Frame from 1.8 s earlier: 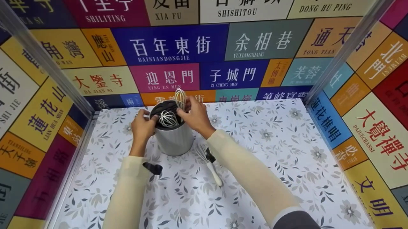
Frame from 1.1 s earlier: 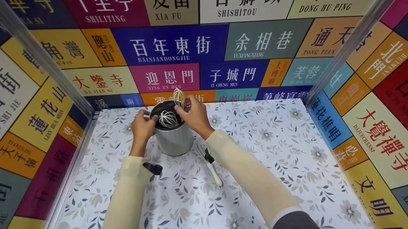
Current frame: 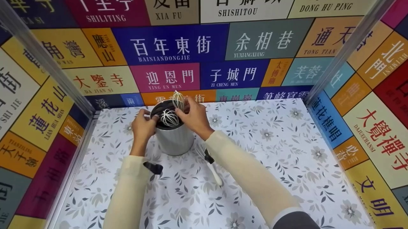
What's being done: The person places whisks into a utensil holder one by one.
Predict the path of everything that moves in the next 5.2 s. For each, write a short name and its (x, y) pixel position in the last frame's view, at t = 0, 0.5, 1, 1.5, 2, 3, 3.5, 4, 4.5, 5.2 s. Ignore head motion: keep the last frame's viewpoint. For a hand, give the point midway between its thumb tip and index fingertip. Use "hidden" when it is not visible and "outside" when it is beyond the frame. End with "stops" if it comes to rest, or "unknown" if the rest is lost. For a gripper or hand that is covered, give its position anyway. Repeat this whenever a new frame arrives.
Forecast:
white wire whisk: (210, 165) (210, 165) (210, 165) (210, 165) (210, 165) (210, 164) (211, 162) (212, 156) (212, 147) (209, 138)
right hand: (183, 104) (187, 110) (191, 110) (204, 118) (208, 140) (213, 160) (213, 156) (214, 149) (214, 141) (211, 134)

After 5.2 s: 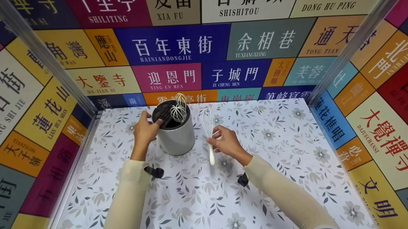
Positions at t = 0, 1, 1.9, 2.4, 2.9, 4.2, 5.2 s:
white wire whisk: (210, 138) (203, 124) (193, 114) (184, 106) (176, 104) (167, 108) (167, 111)
right hand: (213, 134) (206, 122) (196, 112) (186, 105) (178, 104) (173, 111) (175, 116)

